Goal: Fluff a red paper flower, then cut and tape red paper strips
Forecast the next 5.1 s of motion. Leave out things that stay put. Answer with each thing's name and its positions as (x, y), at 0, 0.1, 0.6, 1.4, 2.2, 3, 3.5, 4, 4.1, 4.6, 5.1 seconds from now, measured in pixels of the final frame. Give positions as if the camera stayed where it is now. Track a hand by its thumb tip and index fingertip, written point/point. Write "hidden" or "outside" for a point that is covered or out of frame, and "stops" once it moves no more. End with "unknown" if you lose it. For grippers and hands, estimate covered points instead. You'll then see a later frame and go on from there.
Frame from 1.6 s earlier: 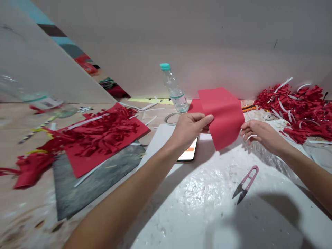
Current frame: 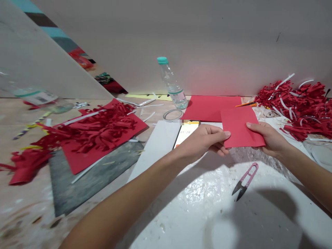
red paper strip: (241, 127) (240, 126) (235, 124) (235, 121) (236, 142) (234, 142) (233, 148) (233, 152) (233, 152) (231, 154) (239, 167)
left hand: (238, 137)/(221, 145) (236, 137)/(222, 145) (228, 131)/(214, 139) (226, 130)/(210, 139) (237, 166)/(225, 179) (231, 147)/(230, 151) (232, 151)/(231, 152) (229, 141)/(230, 142) (230, 141)/(231, 142) (225, 143)/(225, 148) (234, 155)/(233, 159)
right hand: (244, 124)/(245, 133) (244, 124)/(242, 131) (246, 139)/(258, 145) (247, 135)/(251, 144) (246, 152)/(248, 161) (241, 135)/(244, 145) (241, 136)/(244, 145) (240, 139)/(242, 144) (241, 138)/(244, 145) (250, 129)/(252, 141) (249, 130)/(254, 148)

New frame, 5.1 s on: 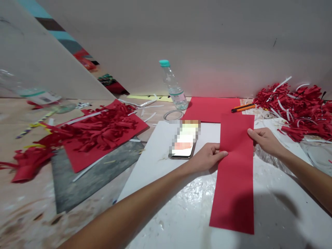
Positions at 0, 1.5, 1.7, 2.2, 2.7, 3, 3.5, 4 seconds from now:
red paper strip: (236, 166) (240, 167) (241, 167) (241, 169) (240, 169) (238, 168) (237, 160) (228, 144)
left hand: (232, 154)/(231, 158) (239, 124)/(236, 130) (242, 126)/(235, 136) (241, 127)/(236, 137) (243, 131)/(237, 141) (239, 129)/(233, 139) (232, 125)/(228, 134) (219, 113)/(217, 120)
right hand: (246, 130)/(252, 148) (257, 128)/(253, 128) (257, 127)/(257, 132) (257, 128)/(258, 134) (256, 131)/(255, 128) (260, 124)/(260, 133) (262, 116)/(258, 122) (243, 107)/(243, 117)

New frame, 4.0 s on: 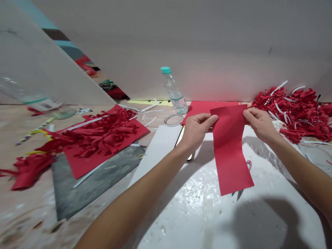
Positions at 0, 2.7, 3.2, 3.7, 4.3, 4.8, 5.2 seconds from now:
red paper strip: (229, 147) (230, 141) (239, 141) (224, 117) (222, 115) (229, 123) (216, 115)
left hand: (219, 117)/(217, 124) (243, 169)/(242, 178) (230, 106)/(227, 105) (221, 112)/(219, 108) (210, 111)/(211, 113) (223, 119)/(222, 124) (206, 111)/(206, 116)

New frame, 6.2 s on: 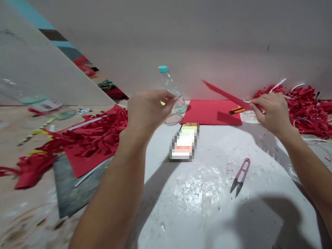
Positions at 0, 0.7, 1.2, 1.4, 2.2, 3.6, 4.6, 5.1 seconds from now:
red paper strip: (228, 96) (241, 141) (208, 105) (233, 133) (233, 151) (226, 127) (228, 124) (230, 127)
pink thread snips: (241, 176) (241, 176) (244, 179) (253, 154) hidden hidden (275, 132) (275, 132)
orange and black utility knife: (239, 111) (239, 111) (239, 111) (239, 111) (239, 110) (250, 123) (248, 124) (244, 130)
left hand: (180, 99)/(180, 100) (221, 136)/(219, 139) (198, 100)/(198, 108) (220, 126)/(222, 125) (235, 136)/(238, 140) (236, 155)/(228, 139) (231, 148)/(228, 141) (193, 141)/(187, 118)
right hand: (249, 105)/(248, 107) (241, 126)/(242, 131) (249, 182)/(243, 176) (259, 157)/(256, 156) (245, 109)/(240, 104) (259, 133)/(251, 126) (248, 136)/(248, 138) (245, 137)/(247, 141)

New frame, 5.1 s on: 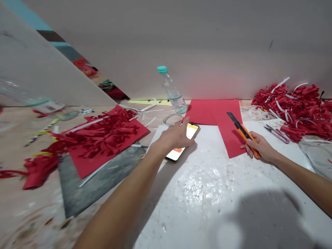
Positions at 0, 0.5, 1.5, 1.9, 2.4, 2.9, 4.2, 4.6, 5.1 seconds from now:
red paper strip: (230, 128) (230, 128) (223, 127) (224, 127) (224, 126) (223, 125) (215, 123) stops
orange and black utility knife: (244, 136) (243, 135) (248, 131) (248, 132) (249, 132) (255, 131) (241, 148) stops
black smartphone: (182, 142) (179, 138) (173, 132) stops
right hand: (245, 139)/(248, 142) (245, 139)/(246, 142) (250, 136)/(253, 138) (249, 137)/(252, 138) (250, 137)/(252, 138) (259, 140)/(248, 132) (249, 155)/(241, 145) (250, 157)/(242, 145) (251, 158)/(243, 147)

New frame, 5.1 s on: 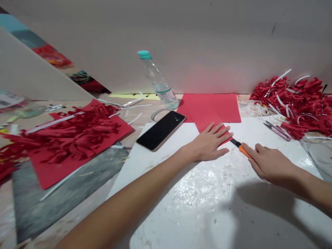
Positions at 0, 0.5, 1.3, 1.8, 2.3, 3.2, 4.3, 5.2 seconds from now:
red paper strip: (210, 120) (210, 120) (208, 121) (208, 122) (207, 122) (209, 123) (207, 125) (207, 127)
orange and black utility knife: (243, 149) (243, 148) (242, 155) (242, 153) (243, 155) (243, 160) (241, 164) (241, 164)
left hand: (230, 151)/(233, 135) (229, 151)/(233, 134) (230, 160)/(232, 138) unknown
right hand: (251, 158)/(242, 145) (251, 157)/(242, 144) (252, 165)/(240, 150) (253, 163)/(242, 148) (252, 164)/(242, 149) (254, 167)/(241, 152) (253, 174)/(240, 156) (254, 174)/(241, 158)

